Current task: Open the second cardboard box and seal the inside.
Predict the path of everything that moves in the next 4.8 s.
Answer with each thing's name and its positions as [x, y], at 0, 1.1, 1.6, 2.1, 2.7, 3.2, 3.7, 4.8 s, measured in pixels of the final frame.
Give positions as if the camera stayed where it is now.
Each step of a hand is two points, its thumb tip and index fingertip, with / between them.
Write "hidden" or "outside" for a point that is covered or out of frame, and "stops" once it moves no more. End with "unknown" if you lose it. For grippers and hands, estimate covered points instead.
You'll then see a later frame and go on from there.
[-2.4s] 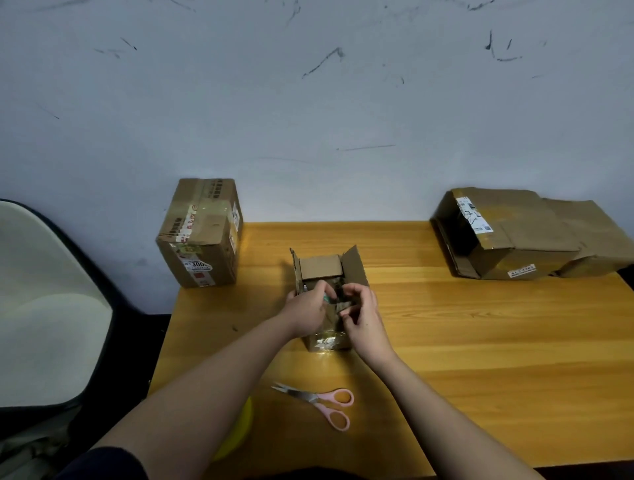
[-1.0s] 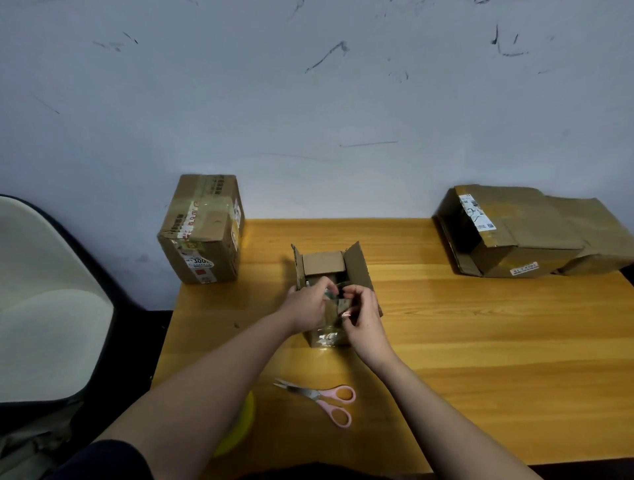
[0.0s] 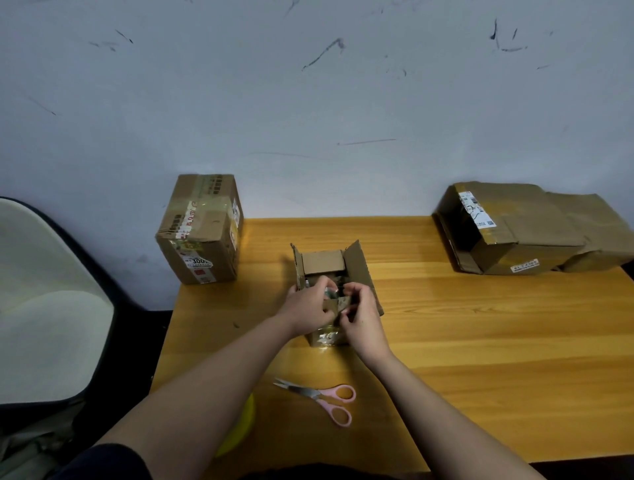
left hand: [332, 306]/[335, 288] [333, 312]/[333, 268] [334, 310]/[335, 276] [334, 310]/[335, 280] [337, 310]/[338, 280] [341, 297]/[336, 284] [335, 291]/[334, 281] [338, 309]/[339, 304]
right hand: [344, 314]/[346, 286] [346, 313]/[350, 286] [353, 313]/[350, 290] [347, 309]/[352, 287] [347, 305]/[361, 267] [352, 303]/[364, 302] [350, 309]/[344, 296] [349, 307]/[349, 302]

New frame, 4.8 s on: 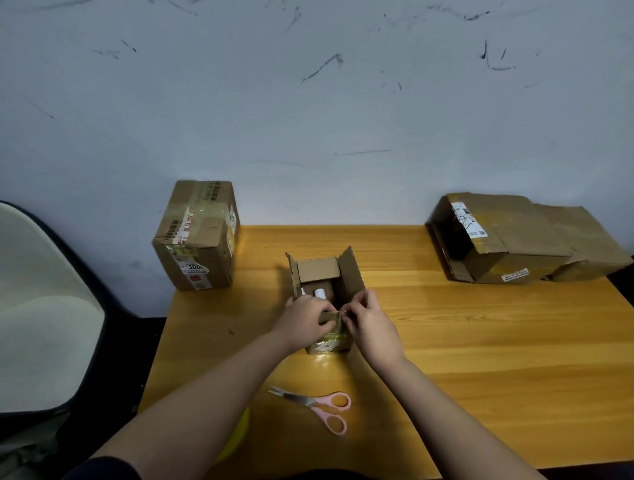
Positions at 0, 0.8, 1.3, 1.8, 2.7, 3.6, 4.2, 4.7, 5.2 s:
small cardboard box with red mark: [325, 302] [329, 304] [330, 307] [331, 309] [328, 316] [330, 315] [328, 310] [323, 297] [320, 287]
left hand: [334, 316]/[335, 311] [324, 323]/[318, 325] [326, 324]/[318, 330] [326, 325]/[317, 328] [329, 323]/[318, 328] [297, 366]/[314, 333] [318, 337]/[300, 289] [323, 338]/[319, 297] [319, 347]/[317, 299]
right hand: [345, 314]/[344, 309] [350, 317]/[350, 320] [342, 322]/[345, 319] [344, 323]/[344, 323] [333, 321]/[335, 323] [347, 364]/[333, 331] [341, 327]/[369, 290] [319, 338]/[331, 298] [324, 325]/[330, 294]

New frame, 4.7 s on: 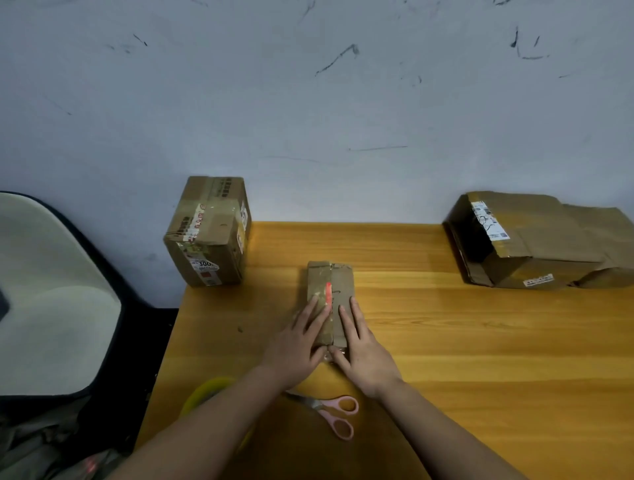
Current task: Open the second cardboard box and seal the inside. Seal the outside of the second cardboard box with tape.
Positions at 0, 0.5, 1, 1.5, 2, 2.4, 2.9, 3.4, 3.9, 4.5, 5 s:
small cardboard box with red mark: [330, 308] [327, 297] [328, 311] [305, 348] stops
yellow tape roll: [215, 411] [215, 411] [215, 411] [207, 432] [206, 417] [212, 382] [263, 354] [296, 333] [313, 342] [265, 366] [319, 351]
left hand: [331, 342]/[329, 300] [327, 350]/[326, 301] [314, 325]/[317, 301] [238, 407]/[236, 390] [240, 404]/[228, 396] [250, 379]/[241, 343] [287, 349]/[279, 330] [321, 301]/[309, 300] [339, 327]/[316, 322] [303, 290]/[301, 304] [330, 306]/[343, 325]
right hand: [327, 342]/[340, 301] [333, 329]/[340, 297] [356, 315]/[348, 298] [283, 382]/[289, 392] [274, 378]/[274, 368] [253, 330]/[248, 313] [301, 298]/[301, 301] [332, 277]/[336, 277] [349, 263]/[359, 269] [307, 221]/[321, 227] [347, 248]/[354, 254]

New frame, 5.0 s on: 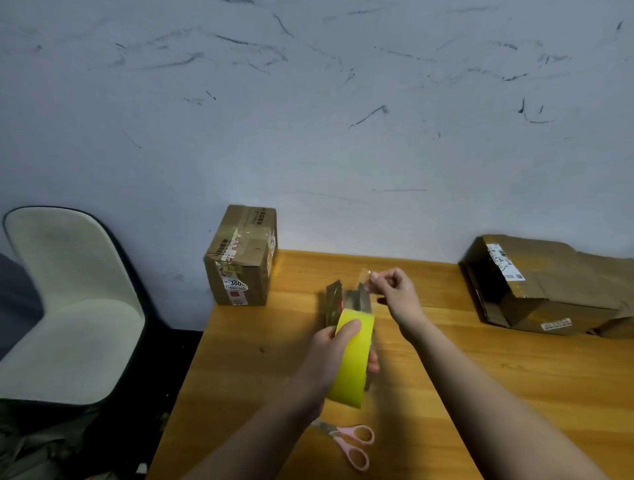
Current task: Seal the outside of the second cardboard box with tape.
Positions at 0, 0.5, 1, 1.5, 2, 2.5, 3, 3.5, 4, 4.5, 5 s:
small cardboard box with red mark: [350, 312] [353, 307] [352, 305] [347, 302] [344, 299] [347, 297] [345, 295] [345, 292] [349, 292] [347, 307] [347, 306]
yellow tape roll: [351, 357] [353, 356] [354, 354] [354, 348] [344, 345] [342, 339] stops
left hand: [358, 322]/[369, 341] [360, 322]/[362, 333] [366, 315]/[365, 331] [357, 313]/[359, 332] [351, 333]/[353, 328] [350, 313]/[352, 321] [349, 306]/[349, 314] [347, 299]/[339, 312] [354, 313]/[344, 322] [357, 310]/[346, 325] [351, 304]/[349, 318]
right hand: [372, 274]/[378, 280] [367, 290]/[371, 295] [364, 282]/[368, 284] [353, 272]/[358, 274] [354, 275]/[359, 279] [364, 276]/[367, 279] [363, 277]/[367, 282] [354, 276]/[359, 278] [362, 271]/[366, 274] [358, 277]/[363, 280] [350, 279]/[356, 282]

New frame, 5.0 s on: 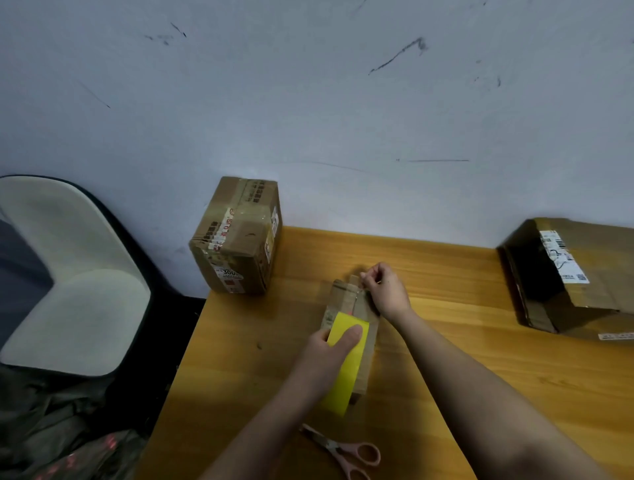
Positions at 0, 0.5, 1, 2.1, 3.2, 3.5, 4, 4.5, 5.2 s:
small cardboard box with red mark: [354, 321] [356, 317] [356, 316] [351, 330] [350, 332] [352, 330] [355, 327] [352, 334] [347, 344]
yellow tape roll: [344, 363] [342, 359] [344, 359] [336, 387] [336, 386] [336, 387] [338, 381] [332, 405] [324, 434]
left hand: [359, 323]/[354, 341] [357, 316]/[353, 331] [361, 317]/[355, 337] [347, 346]/[352, 368] [342, 346]/[350, 366] [344, 344]/[349, 366] [346, 337]/[354, 364] [343, 365]/[348, 397] [336, 397]/[335, 422]
right hand: [362, 274]/[369, 279] [359, 283]/[367, 287] [378, 273]/[368, 270] [354, 289]/[348, 285] [351, 294]/[352, 287] [344, 316]/[387, 289] [346, 321]/[368, 316] [345, 321]/[361, 316] [334, 346]/[349, 310]

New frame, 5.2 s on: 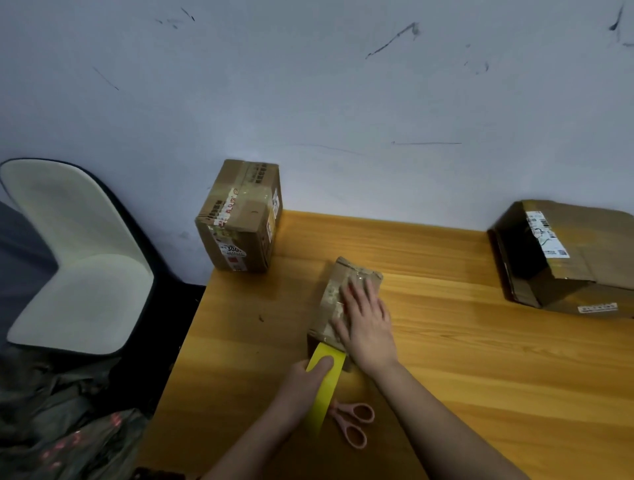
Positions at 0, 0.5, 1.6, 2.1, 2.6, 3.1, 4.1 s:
small cardboard box with red mark: [344, 311] [347, 305] [352, 290] [352, 286] [352, 281] [352, 290] [352, 290]
yellow tape roll: [323, 386] [321, 383] [335, 370] [338, 366] [341, 361] [334, 360] [335, 362]
pink-handled scissors: [340, 411] [340, 411] [340, 411] [340, 411] [340, 411] [340, 411] [428, 409]
left hand: [334, 354]/[333, 376] [331, 351]/[332, 375] [345, 352]/[344, 363] [347, 352]/[345, 358] [352, 344]/[346, 354] [338, 346]/[330, 346] [336, 350]/[331, 346]
right hand: [332, 313]/[347, 281] [348, 356]/[338, 324] [343, 330]/[345, 306] [347, 318]/[346, 293] [349, 313]/[347, 285] [388, 346]/[387, 343] [434, 446]/[447, 429]

